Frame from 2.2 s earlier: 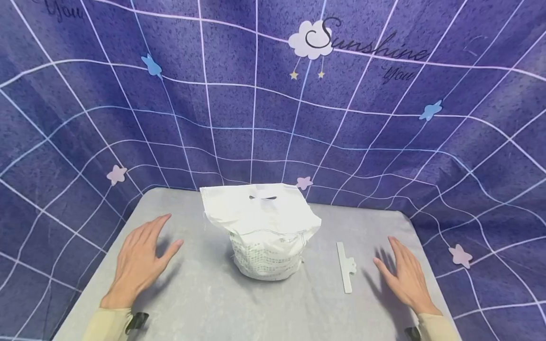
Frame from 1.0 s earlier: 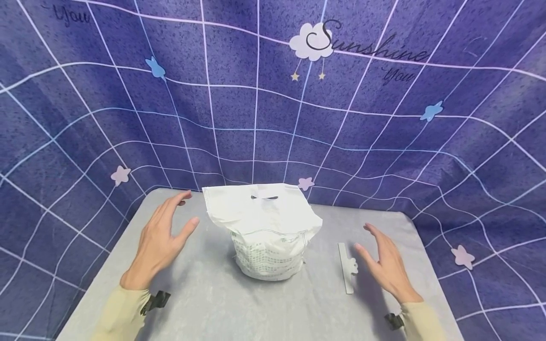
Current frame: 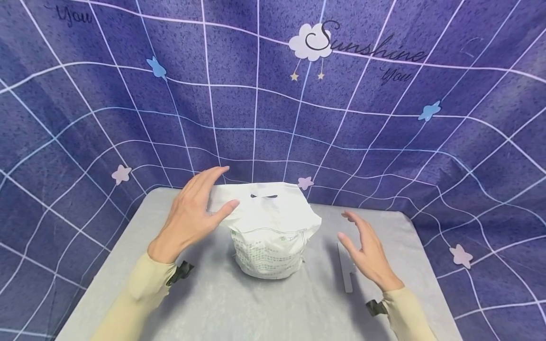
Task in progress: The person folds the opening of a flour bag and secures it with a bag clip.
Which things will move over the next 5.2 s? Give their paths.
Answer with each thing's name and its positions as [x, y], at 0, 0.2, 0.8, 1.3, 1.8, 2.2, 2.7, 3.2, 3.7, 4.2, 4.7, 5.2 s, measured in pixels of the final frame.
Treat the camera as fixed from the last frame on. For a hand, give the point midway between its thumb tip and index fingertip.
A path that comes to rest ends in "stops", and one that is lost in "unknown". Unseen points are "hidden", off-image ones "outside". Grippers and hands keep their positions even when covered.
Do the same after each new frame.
left hand: [226, 185] [235, 184] [259, 184] [271, 186] [280, 189] [284, 188] [284, 187] [282, 187] [282, 188] [281, 190] [278, 193] [277, 196]
right hand: [337, 223] [332, 221] [321, 216] [314, 215] [310, 217] [308, 221] [310, 221] [309, 220] [309, 220] [310, 220] [313, 208] [303, 211]

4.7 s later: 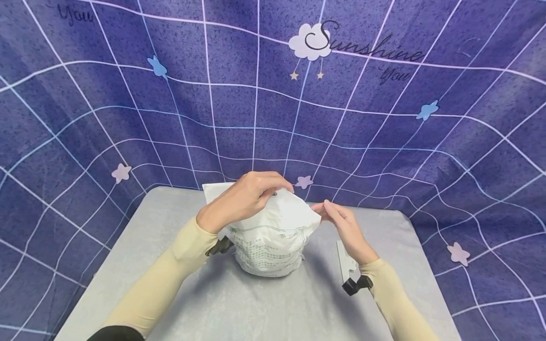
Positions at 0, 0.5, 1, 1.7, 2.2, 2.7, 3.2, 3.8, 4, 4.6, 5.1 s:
left hand: [277, 192] [276, 194] [275, 193] [275, 194] [276, 194] [276, 194] [277, 190] [289, 192] [286, 196] [280, 194] [277, 191]
right hand: [313, 206] [302, 209] [304, 218] [307, 213] [298, 211] [297, 213] stops

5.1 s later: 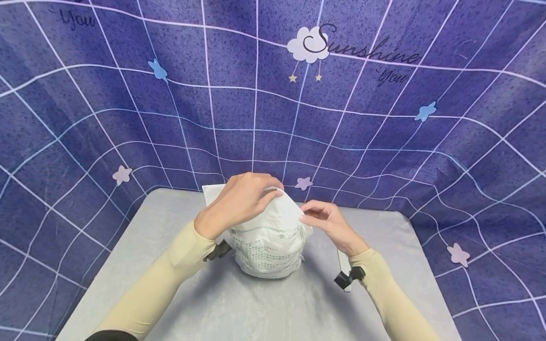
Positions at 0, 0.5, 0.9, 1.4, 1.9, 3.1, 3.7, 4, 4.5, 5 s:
right hand: [293, 216] [289, 207] [282, 198] [280, 198] [282, 200] [287, 208] [292, 215] [295, 218] [300, 223] [301, 226]

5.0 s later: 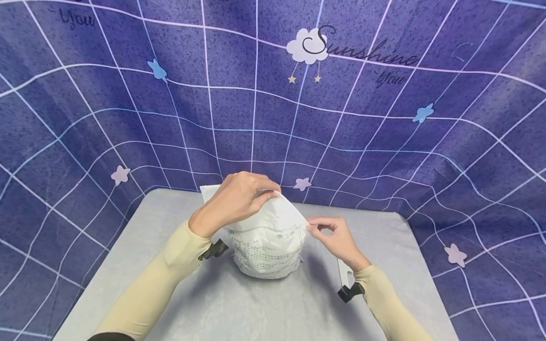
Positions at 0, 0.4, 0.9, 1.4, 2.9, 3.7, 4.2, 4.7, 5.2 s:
left hand: [273, 194] [273, 194] [283, 195] [308, 212] [301, 223] [299, 221] [293, 215] [286, 211] [274, 203]

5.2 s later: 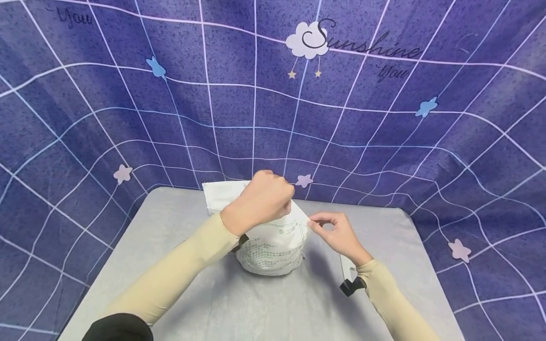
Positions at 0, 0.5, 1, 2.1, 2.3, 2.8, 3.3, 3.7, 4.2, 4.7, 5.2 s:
left hand: [275, 201] [269, 197] [265, 193] [273, 187] stops
right hand: [301, 222] [300, 222] [301, 223] [301, 222] [301, 221] [302, 221] [301, 220] [306, 217] [332, 226] [348, 236] [351, 250]

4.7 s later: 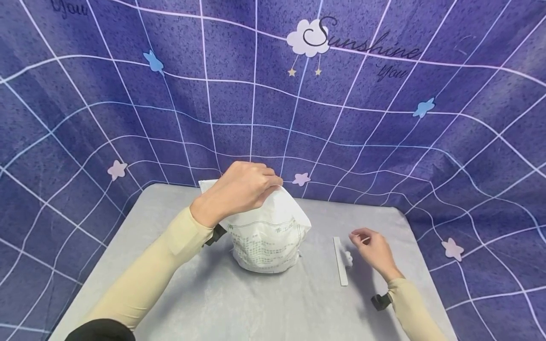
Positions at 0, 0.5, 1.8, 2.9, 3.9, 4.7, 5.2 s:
white bag clip: [341, 260] [341, 260] [341, 260] [340, 262] [340, 255] [332, 241] [331, 227]
right hand: [345, 234] [348, 248] [340, 260] [340, 262] [337, 254] [331, 241] [334, 228]

